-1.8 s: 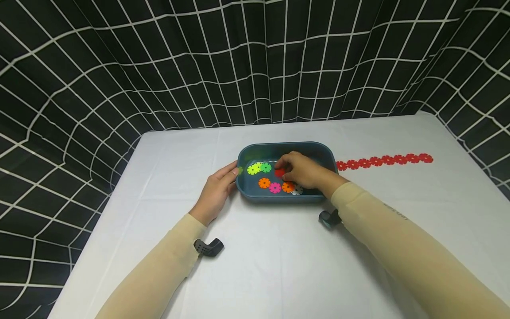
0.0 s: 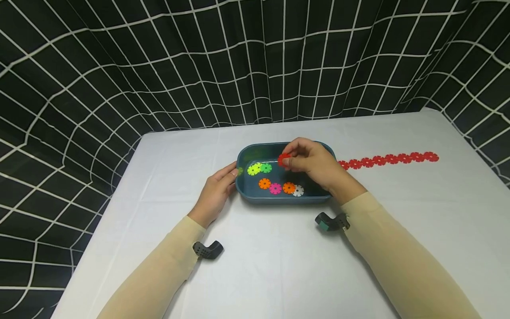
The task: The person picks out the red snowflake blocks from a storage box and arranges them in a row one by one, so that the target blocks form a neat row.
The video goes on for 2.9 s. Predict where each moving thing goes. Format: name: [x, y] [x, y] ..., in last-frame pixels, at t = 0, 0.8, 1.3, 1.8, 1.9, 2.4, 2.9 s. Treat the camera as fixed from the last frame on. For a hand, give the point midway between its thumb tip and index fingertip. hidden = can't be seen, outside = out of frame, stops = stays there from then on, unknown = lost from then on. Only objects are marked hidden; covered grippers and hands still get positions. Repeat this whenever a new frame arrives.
red snowflake block: [284, 160] [297, 150] [316, 139] [327, 133] [330, 132] [351, 128] [387, 123]
right hand: [288, 158] [303, 145] [321, 135] [333, 129] [336, 128] [356, 123] [394, 117]

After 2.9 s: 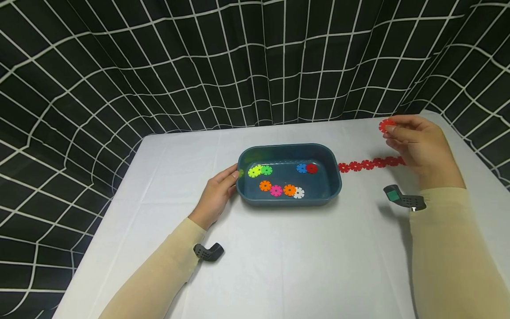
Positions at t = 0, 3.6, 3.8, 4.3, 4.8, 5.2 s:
red snowflake block: [386, 126] hidden [445, 159] stops

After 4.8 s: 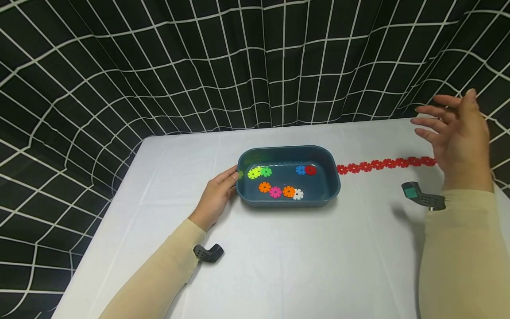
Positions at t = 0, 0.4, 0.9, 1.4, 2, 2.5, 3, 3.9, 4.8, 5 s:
red snowflake block: [311, 170] [311, 170] [311, 170] [311, 170] [311, 170] [311, 170] [303, 170] [288, 178] [285, 177] [284, 172]
right hand: [454, 94] [434, 85] [391, 90] [356, 103] [314, 127] [305, 136] [301, 141] [291, 173] stops

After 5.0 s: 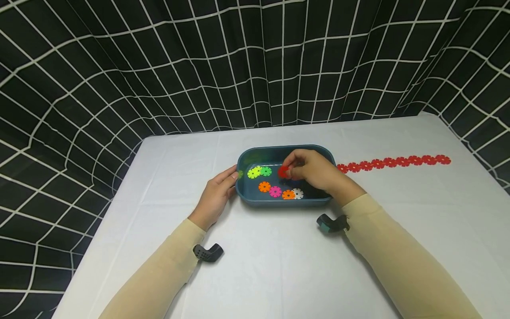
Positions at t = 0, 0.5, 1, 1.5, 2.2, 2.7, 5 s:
red snowflake block: [284, 172] [287, 166] [296, 156] [311, 147] [334, 136] [360, 129] hidden
right hand: [291, 171] [290, 162] [300, 152] [316, 141] [339, 130] [366, 123] unknown

